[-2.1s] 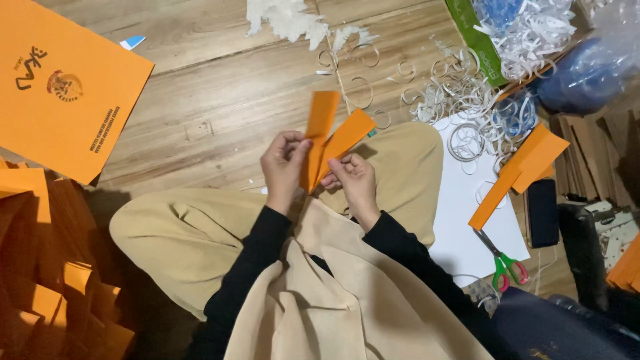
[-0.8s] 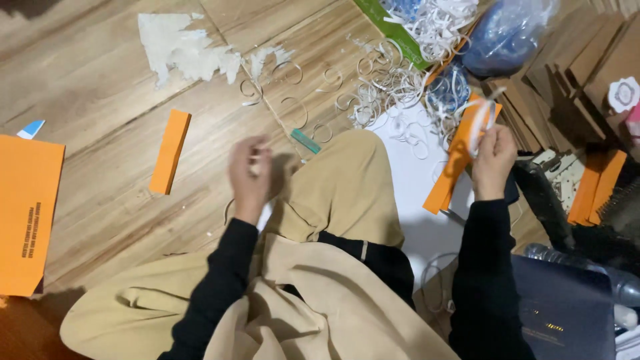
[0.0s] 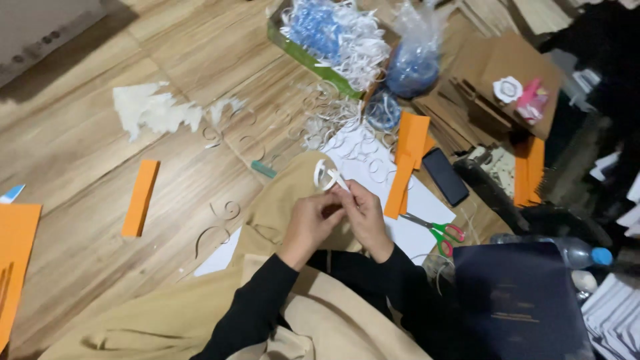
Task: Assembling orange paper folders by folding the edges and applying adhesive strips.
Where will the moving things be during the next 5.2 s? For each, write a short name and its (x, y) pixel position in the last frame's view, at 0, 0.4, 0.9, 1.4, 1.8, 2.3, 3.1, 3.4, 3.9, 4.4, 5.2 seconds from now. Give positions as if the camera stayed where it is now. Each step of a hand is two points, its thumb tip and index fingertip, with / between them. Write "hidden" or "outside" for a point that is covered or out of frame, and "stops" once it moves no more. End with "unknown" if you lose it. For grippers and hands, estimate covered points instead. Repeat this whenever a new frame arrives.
folded orange paper strip: (141, 198) (141, 198) (141, 198) (137, 186) (146, 191) (145, 185) (145, 183) (152, 186) stops
thin white tape roll: (327, 176) (350, 189) (375, 139) (206, 187) (155, 208) (150, 212) (152, 208) (156, 184) (163, 143) (173, 148) (174, 148)
left hand: (349, 213)/(348, 204) (348, 177)/(353, 174) (356, 226)/(353, 216) (134, 221)/(132, 216) (139, 225)/(134, 221) (137, 224)/(132, 219) (145, 228)/(137, 221) (145, 228)/(138, 220) (141, 231)/(136, 223) stops
right hand: (341, 188)/(330, 188) (352, 197)/(344, 195) (390, 134)/(386, 134) (204, 179)/(204, 178) (140, 212)/(146, 209) (136, 217)/(141, 213) (141, 220)/(150, 214) (139, 198)/(145, 189) (151, 154)/(156, 148) stops

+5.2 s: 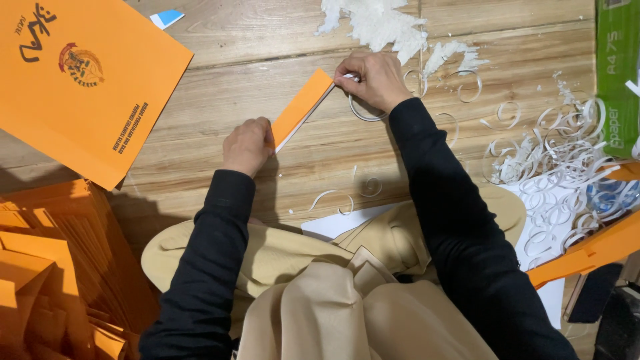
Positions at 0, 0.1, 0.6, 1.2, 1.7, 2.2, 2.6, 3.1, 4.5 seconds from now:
folded orange paper strip: (301, 109) (302, 110) (318, 122) (315, 118) (313, 121) (229, 97) (206, 83) stops
folded orange paper strip: (585, 252) (585, 252) (585, 252) (585, 252) (585, 252) (585, 252) (585, 252) (607, 268) (336, 84)
thin white tape roll: (368, 102) (369, 104) (387, 138) (384, 141) (410, 129) (581, 258) (545, 308) (575, 304) (361, 165)
left hand: (265, 154)/(267, 143) (265, 154)/(268, 142) (371, 173)/(367, 130) (321, 158)/(269, 135) (375, 161)/(363, 119) (313, 122)/(278, 77) (276, 153)/(233, 120) (346, 193)/(337, 164) (316, 112)/(314, 111)
right hand: (336, 78)/(341, 78) (336, 78)/(344, 79) (365, 110)/(372, 111) (366, 113)/(371, 113) (359, 115)/(364, 119) (618, 205)/outside (563, 279)/(576, 308) (621, 275)/(616, 289) (339, 131)/(335, 99)

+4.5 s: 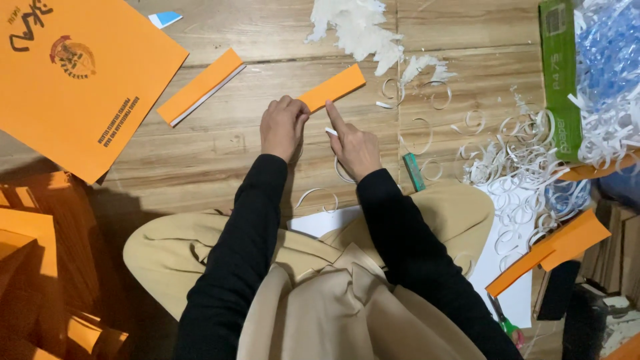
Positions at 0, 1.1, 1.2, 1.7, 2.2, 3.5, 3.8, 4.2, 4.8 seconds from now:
folded orange paper strip: (326, 91) (325, 95) (324, 95) (326, 93) (327, 93) (322, 95) (322, 95) (322, 95) (307, 105)
thin white tape roll: (349, 165) (341, 147) (329, 144) (318, 139) (319, 138) (385, 111) (384, 112) (383, 112) (367, 138)
left hand: (308, 116)/(306, 114) (289, 120)/(287, 118) (286, 117)/(288, 117) (283, 120)/(285, 117) (285, 121)/(286, 118) (280, 123)/(280, 109) (283, 125)/(279, 108) (283, 126)/(279, 109) (357, 137)/(357, 102)
right hand: (329, 133)/(326, 103) (324, 119)/(332, 124) (309, 123)/(315, 124) (292, 120)/(300, 120) (292, 118)/(301, 119) (365, 82)/(371, 84) (366, 81)/(370, 82) (366, 79)/(371, 83) (355, 106)/(361, 106)

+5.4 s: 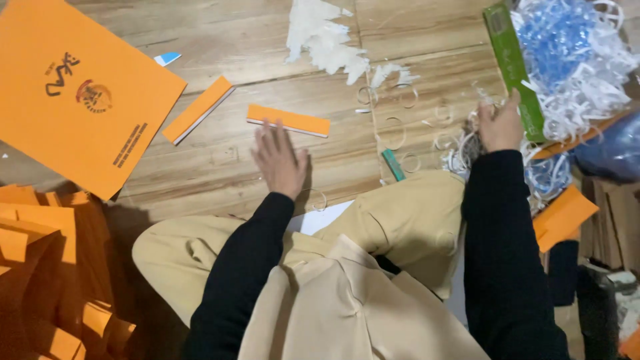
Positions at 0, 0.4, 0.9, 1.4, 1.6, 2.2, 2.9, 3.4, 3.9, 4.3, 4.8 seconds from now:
thin white tape roll: (478, 135) (519, 244) (624, 193) outside outside outside stops
small green cutter: (393, 165) (393, 165) (393, 165) (393, 165) (393, 165) (393, 165) (357, 191) (283, 211) (312, 200) (319, 192) (318, 191)
bunch of curled white paper scraps: (470, 155) (470, 155) (470, 155) (470, 155) (470, 155) (470, 155) (470, 155) (470, 155) (484, 121) (605, 37) (590, 48)
left hand: (305, 151)/(278, 121) (371, 188)/(381, 173) (299, 196)/(302, 185) (312, 182)/(315, 171) (304, 179)/(309, 168) (275, 165)/(274, 150) (289, 184)/(304, 169) (269, 189)/(273, 187) (298, 181)/(305, 180) (305, 173)/(310, 173) (306, 175)/(312, 174)
right hand: (484, 104)/(514, 90) (532, 200)/(546, 193) (397, 143)/(402, 142) outside outside (595, 113)/(633, 109) (342, 195)/(349, 165) (466, 194)/(529, 197) (476, 140)/(483, 117) (595, 50)/(615, 29) (582, 62)/(612, 32)

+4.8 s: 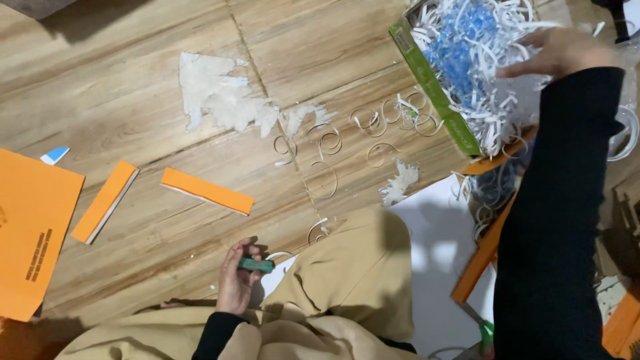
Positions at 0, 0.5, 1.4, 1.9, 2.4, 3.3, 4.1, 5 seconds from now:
folded orange paper strip: (207, 191) (207, 191) (207, 191) (190, 215) (196, 220) (189, 231) (179, 238) (103, 272)
small green cutter: (255, 265) (157, 301) (186, 293) (249, 271) stops
white tape backing strip: hidden hidden hidden (186, 228) (189, 229) (176, 242) (160, 252) (482, 155)
left hand: (241, 247)/(249, 241) (142, 280)/(142, 267) (181, 259)/(177, 245) (158, 246)/(144, 223) (158, 244)/(155, 240) (154, 256)/(149, 255) (152, 262)/(145, 262) (61, 326)/(61, 323)
right hand: (499, 78)/(525, 39) (276, 185)/(261, 154) (330, 161)/(331, 148) (213, 216)/(217, 207) (220, 219)/(222, 213) (146, 262)/(155, 252) (178, 247)/(174, 242) (476, 154)/(491, 147)

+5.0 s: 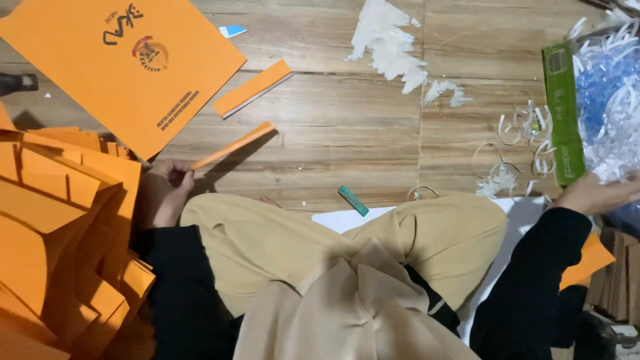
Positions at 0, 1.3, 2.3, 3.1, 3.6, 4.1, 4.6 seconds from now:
folded orange paper strip: (253, 88) (348, 180) (352, 241) (366, 233) (367, 211) (332, 148) (297, 120)
white tape backing strip: (258, 96) (353, 184) hidden (366, 236) (441, 191) (499, 156) hidden
left hand: (190, 175)/(192, 173) (342, 196)/(343, 193) (350, 264)/(352, 263) (351, 251)/(353, 252) (359, 223)/(360, 222) (284, 156)/(284, 156) (267, 140)/(266, 136)
right hand: (600, 175)/(627, 169) (368, 180)/(368, 180) (361, 269)/(358, 267) (384, 230)/(385, 231) (368, 228)/(368, 223) (539, 165)/(542, 161) (282, 52)/(291, 37)

